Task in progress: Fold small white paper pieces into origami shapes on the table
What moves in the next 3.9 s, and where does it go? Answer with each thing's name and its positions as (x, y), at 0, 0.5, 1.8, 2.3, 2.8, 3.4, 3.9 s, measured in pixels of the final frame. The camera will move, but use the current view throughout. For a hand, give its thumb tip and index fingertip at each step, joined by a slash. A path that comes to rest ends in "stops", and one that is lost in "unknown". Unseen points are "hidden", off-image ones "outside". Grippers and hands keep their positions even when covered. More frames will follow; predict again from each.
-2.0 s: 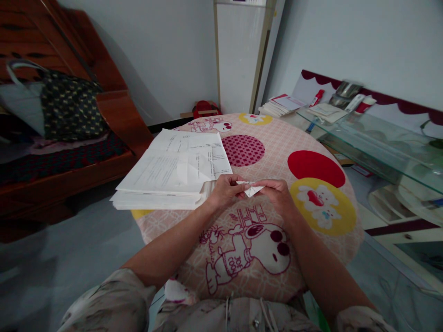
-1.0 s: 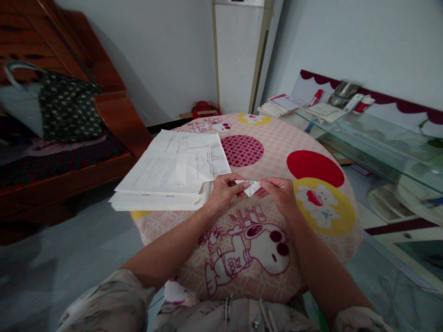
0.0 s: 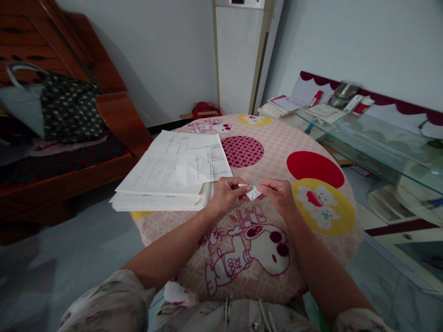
small folded white paper: (253, 193) (253, 199) (252, 197) (251, 196) (248, 192) (255, 186) (251, 183)
left hand: (255, 188)/(250, 192) (251, 193)/(249, 195) (252, 192)/(247, 196) (248, 191)/(243, 194) (248, 187)/(243, 189) (245, 186)/(248, 173) (250, 185)/(249, 188)
right hand: (257, 187)/(255, 191) (255, 192)/(255, 195) (256, 193)/(256, 195) (264, 192)/(264, 193) (255, 187)/(256, 194) (262, 184)/(269, 190) (254, 184)/(255, 191)

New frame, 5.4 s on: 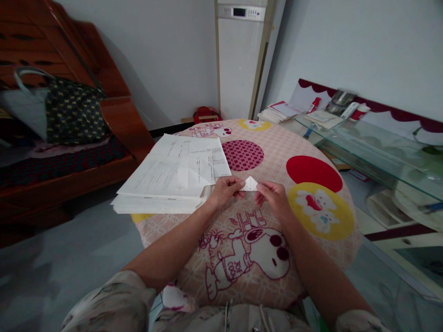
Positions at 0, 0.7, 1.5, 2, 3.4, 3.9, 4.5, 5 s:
left hand: (248, 183)/(246, 187) (248, 181)/(244, 186) (242, 174)/(241, 180) (241, 176)/(239, 181) (247, 187)/(242, 184) (247, 187)/(245, 185) (248, 185)/(243, 187) (250, 190)/(246, 188)
right hand: (257, 186)/(256, 193) (254, 188)/(252, 195) (252, 193)/(257, 204) (251, 193)/(254, 203) (247, 193)/(248, 201) (248, 192)/(250, 201) (260, 184)/(249, 183) (255, 187)/(252, 182)

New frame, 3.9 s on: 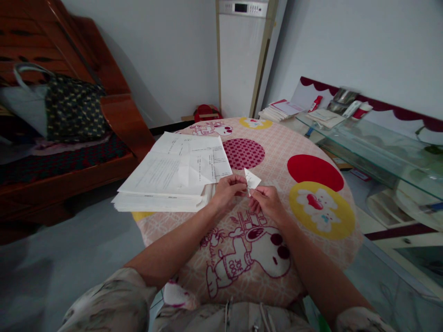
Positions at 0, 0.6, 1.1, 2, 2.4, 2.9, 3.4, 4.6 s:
small folded white paper: (251, 181) (251, 184) (253, 188) (252, 183) (252, 183) (249, 187) (249, 194) (248, 198)
left hand: (248, 186)/(246, 184) (249, 183)/(243, 186) (251, 189)/(247, 187) (251, 185)/(252, 179) (251, 183)/(251, 184) (251, 182)/(250, 186) (253, 187)/(249, 193) (250, 187)/(245, 195)
right hand: (249, 191)/(251, 200) (261, 182)/(250, 182) (256, 186)/(252, 181) (255, 186)/(255, 179) (256, 185)/(258, 185) (253, 189)/(254, 189) (255, 188)/(257, 198) (251, 190)/(251, 200)

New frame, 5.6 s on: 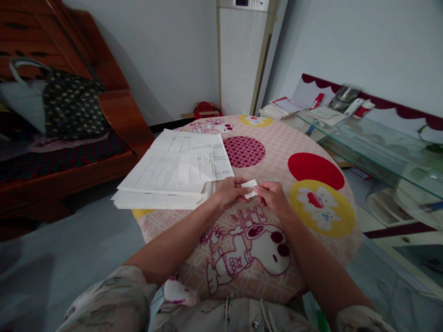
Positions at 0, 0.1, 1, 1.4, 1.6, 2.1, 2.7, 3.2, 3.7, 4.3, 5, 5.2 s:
left hand: (255, 191)/(254, 186) (255, 192)/(254, 186) (259, 194)/(250, 199) (256, 190)/(250, 195) (257, 190)/(251, 197) (257, 190)/(250, 195) (259, 194)/(248, 201) (255, 194)/(247, 198) (258, 194)/(248, 200) (257, 187)/(244, 201) (254, 187)/(246, 197) (252, 186)/(245, 196)

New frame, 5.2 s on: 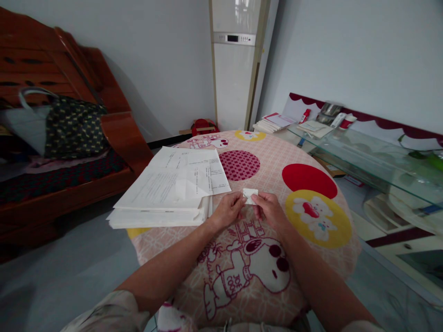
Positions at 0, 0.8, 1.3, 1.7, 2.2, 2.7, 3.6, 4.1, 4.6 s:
small folded white paper: (250, 196) (248, 197) (248, 195) (251, 191) (247, 199) (245, 201) (242, 204) (247, 210) (247, 215)
left hand: (248, 198)/(242, 209) (246, 194)/(240, 203) (243, 190)/(241, 204) (244, 193)/(244, 191) (240, 197)/(238, 194) (242, 204)/(235, 194) (241, 206)/(239, 187) (245, 211)/(248, 195) (249, 210)/(249, 201)
right hand: (251, 196)/(254, 206) (252, 201)/(255, 210) (253, 197)/(255, 207) (255, 193)/(256, 202) (251, 202)/(252, 211) (249, 206)/(253, 218) (249, 210)/(247, 196) (253, 211)/(252, 202) (253, 210)/(253, 203)

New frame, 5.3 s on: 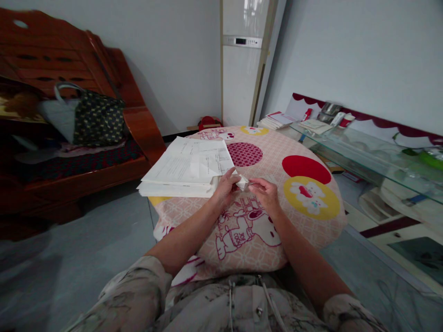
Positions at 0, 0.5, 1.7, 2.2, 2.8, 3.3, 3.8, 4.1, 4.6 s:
small folded white paper: (242, 183) (244, 187) (249, 188) (247, 186) (246, 188) (250, 190) stops
left hand: (240, 178)/(236, 168) (243, 180)/(241, 171) (253, 185)/(248, 190) (252, 184)/(247, 187) (248, 186)/(248, 189) (252, 189)/(251, 192) (255, 189)/(252, 193) (254, 188)/(251, 194) (253, 185)/(250, 193)
right hand: (250, 187)/(249, 180) (249, 188)/(248, 181) (252, 185)/(253, 187) (251, 192)/(250, 186) (251, 187)/(250, 188) (254, 186)/(255, 189) stops

